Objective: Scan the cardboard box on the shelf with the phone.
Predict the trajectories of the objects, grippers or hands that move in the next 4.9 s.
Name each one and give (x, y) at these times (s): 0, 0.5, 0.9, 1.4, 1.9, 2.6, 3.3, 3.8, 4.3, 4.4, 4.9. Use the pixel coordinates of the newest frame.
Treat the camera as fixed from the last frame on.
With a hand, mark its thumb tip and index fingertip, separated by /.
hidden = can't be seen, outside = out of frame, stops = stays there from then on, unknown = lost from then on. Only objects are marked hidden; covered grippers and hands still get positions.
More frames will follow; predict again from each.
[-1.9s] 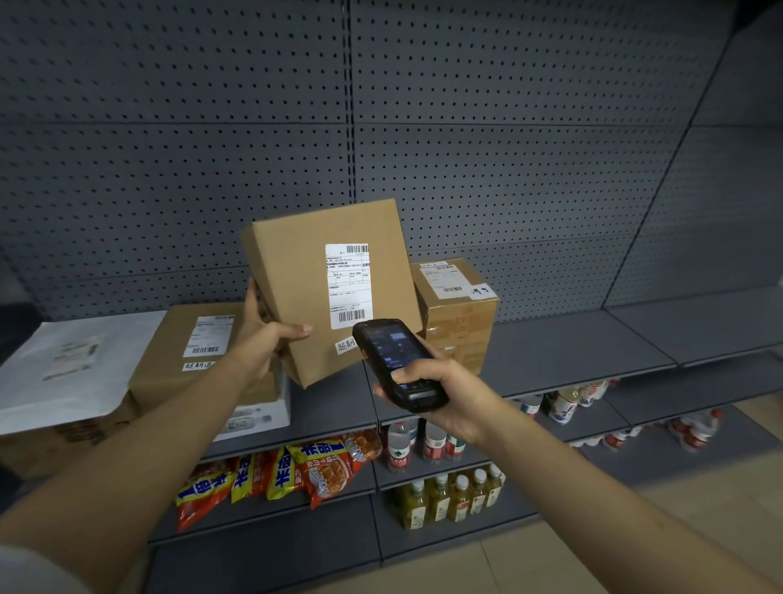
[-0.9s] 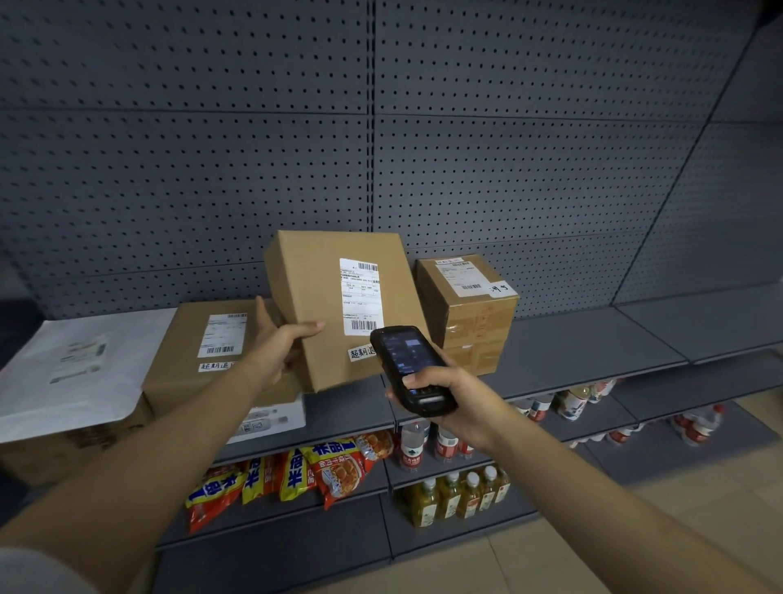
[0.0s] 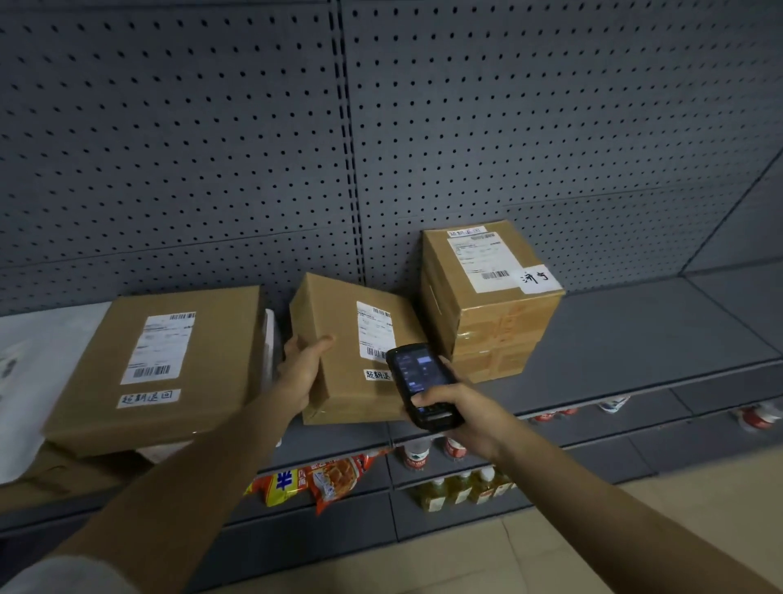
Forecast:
black handheld scanner phone: (423, 385) (411, 380) (396, 388) (384, 369) (274, 335) (244, 331) (263, 337) (288, 355) (386, 416) (418, 458) outside
flat brown cardboard box: (165, 365) (165, 365) (165, 365) (165, 365) (165, 365) (165, 365) (182, 363) (193, 376) (267, 415) (285, 439) (315, 515)
left hand: (336, 331)/(312, 336) (336, 335)/(329, 347) (327, 344)/(331, 358) (325, 346)/(324, 333) (176, 317)/(184, 301) (110, 348)/(90, 352) (114, 344)/(120, 345) (126, 350)/(112, 336) (195, 408)/(150, 356) (218, 428)/(167, 370) (245, 549)/(162, 420)
right hand: (414, 409)/(407, 367) (401, 400)/(401, 366) (387, 411)/(390, 368) (370, 384)/(372, 353) (256, 352)/(258, 333) (228, 349)/(229, 332) (237, 358)/(259, 327) (262, 380)/(280, 345) (354, 457)/(390, 362) (384, 513)/(418, 395) outside

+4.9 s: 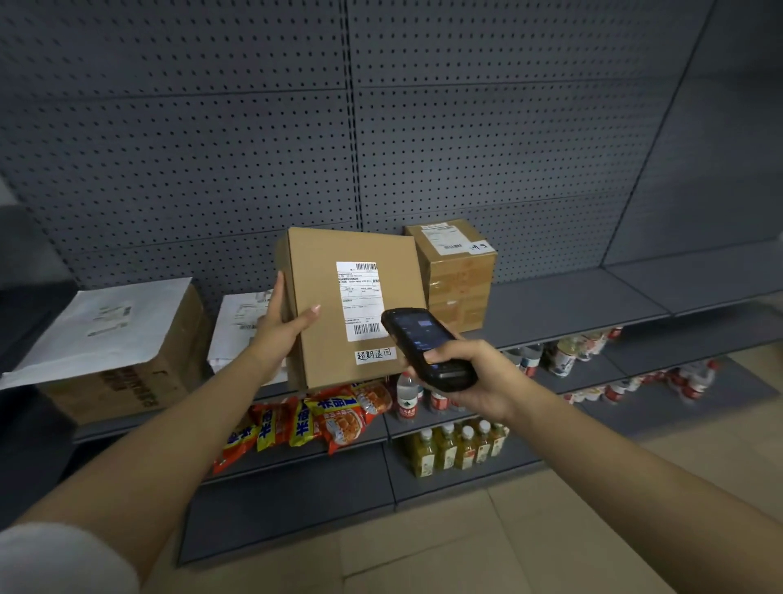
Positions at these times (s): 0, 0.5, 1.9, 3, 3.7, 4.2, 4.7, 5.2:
black handheld scanner phone: (428, 348) (406, 369) (373, 343) (397, 289) (387, 290) (309, 281) (289, 310) (296, 319)
flat brown cardboard box: (352, 306) (344, 306) (322, 307) (367, 298) (374, 308) (394, 307) stops
white cardboard box: (242, 331) (242, 331) (242, 331) (242, 331) (242, 331) (242, 331) (242, 331) (230, 294)
left hand: (326, 301)/(280, 266) (310, 308)/(267, 270) (287, 297)/(270, 281) (342, 269)/(316, 283) (334, 282)/(335, 296) (265, 301)/(256, 293) (223, 329)/(211, 344) (230, 336)/(238, 340)
right hand: (421, 363)/(406, 337) (402, 384)/(389, 364) (359, 358)/(358, 330) (391, 302)/(392, 277) (379, 303)/(384, 283) (301, 297)/(300, 284) (271, 318)/(287, 309) (280, 331)/(298, 316)

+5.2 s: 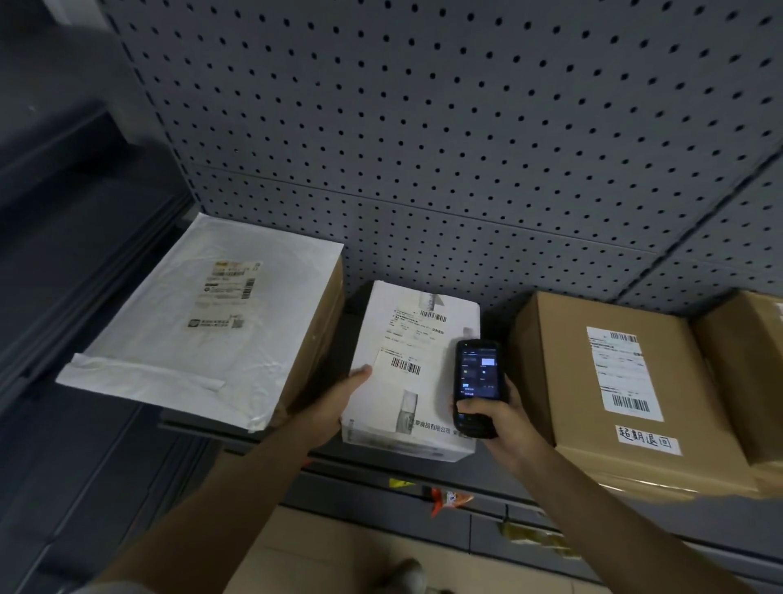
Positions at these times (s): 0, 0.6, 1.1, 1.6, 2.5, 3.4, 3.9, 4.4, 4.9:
black handheld scanner phone: (478, 387) (486, 388) (638, 492) outside hidden hidden hidden hidden hidden
white cardboard box: (414, 367) (412, 362) (492, 398) outside (763, 521) outside outside outside outside
left hand: (372, 368)/(381, 375) (364, 366)/(375, 359) (410, 445)/(414, 383) outside/(568, 506) outside/(518, 449) outside/(599, 555) outside/(578, 592) outside outside
right hand: (454, 412)/(476, 369) (462, 424)/(486, 360) (600, 576)/(645, 415) outside unknown

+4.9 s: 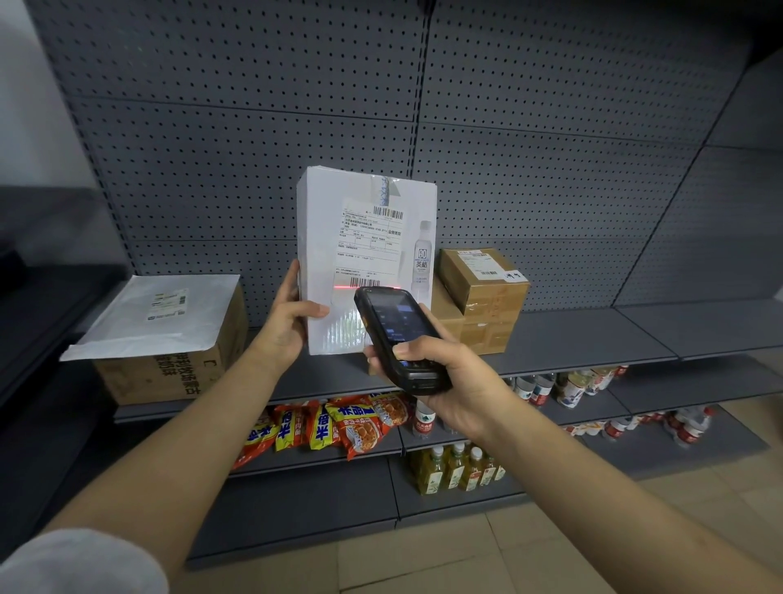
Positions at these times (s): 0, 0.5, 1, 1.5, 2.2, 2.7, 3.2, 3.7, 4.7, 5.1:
black handheld scanner phone: (403, 338) (396, 336) (391, 340) (407, 320) (442, 271) (440, 266) (417, 248) (281, 261) (220, 305) (244, 294)
white cardboard box: (367, 258) (361, 259) (358, 262) (372, 260) (409, 276) (412, 290) (427, 287) stops
white plastic mailer envelope: (161, 314) (161, 314) (161, 314) (161, 314) (161, 314) (161, 314) (161, 314) (161, 314) (173, 317) (200, 296)
left hand: (328, 318)/(309, 264) (323, 320)/(306, 266) (317, 320)/(301, 267) (327, 304)/(312, 259) (393, 267)/(396, 264) (402, 265)/(403, 270) (369, 256)/(371, 254) (239, 270)/(238, 266) (115, 310)/(128, 295) (151, 272)/(155, 269)
right hand: (391, 356)/(374, 310) (386, 354)/(369, 310) (381, 358)/(368, 312) (387, 335)/(392, 295) (428, 278)/(434, 256) (428, 273)/(432, 254) (405, 257)/(409, 240) (268, 269)/(274, 254) (201, 313)/(213, 302) (229, 304)/(239, 285)

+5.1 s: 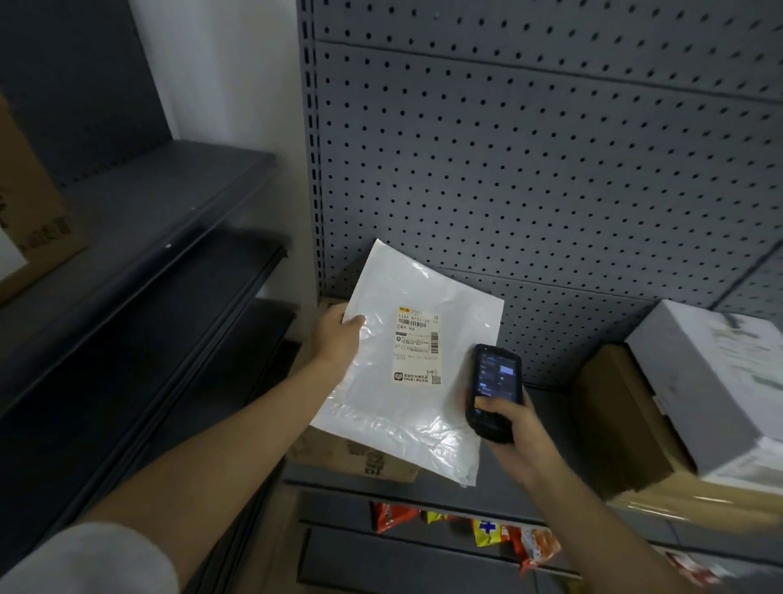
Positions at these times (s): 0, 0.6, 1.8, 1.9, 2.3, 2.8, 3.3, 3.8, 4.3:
black handheld scanner phone: (494, 392) (720, 425) outside outside outside outside outside outside outside
white plastic mailer envelope: (414, 361) (568, 292) (689, 317) (686, 317) (670, 321) (655, 310) (769, 291) outside (741, 364)
left hand: (360, 316)/(363, 310) (527, 283)/(534, 274) (645, 313)/(660, 310) (644, 314)/(660, 312) (640, 324)/(652, 319) (630, 316)/(638, 310) (767, 283)/(776, 272) outside outside
right hand: (473, 406)/(482, 369) (707, 461)/(690, 371) outside outside outside outside outside outside outside

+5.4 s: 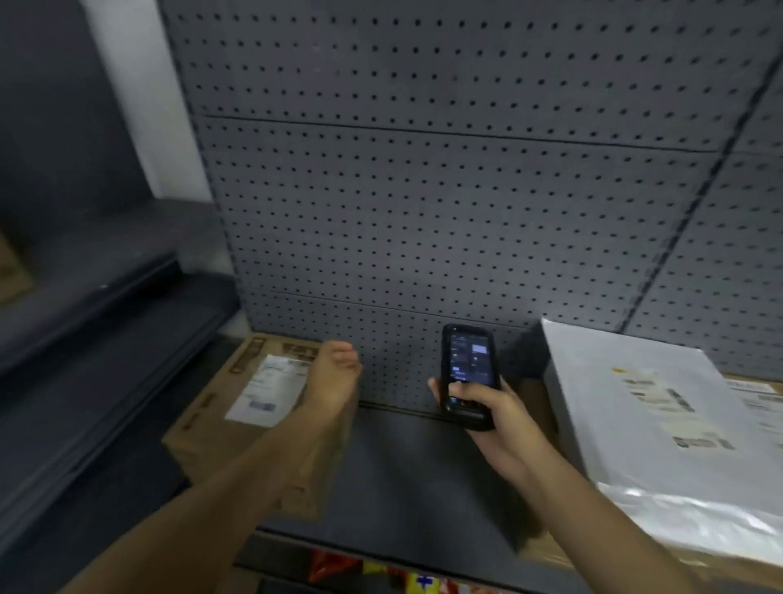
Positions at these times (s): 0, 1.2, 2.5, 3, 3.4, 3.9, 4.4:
black handheld scanner phone: (470, 376) (350, 423) outside outside outside outside outside
brown carton with black print: (263, 410) (315, 426) (442, 564) (443, 572) stops
left hand: (353, 364)/(353, 349) (240, 392)/(253, 375) outside/(374, 539) outside/(371, 548) outside/(370, 553) stops
right hand: (448, 391)/(452, 356) (322, 448)/(346, 408) outside/(549, 593) outside outside outside outside

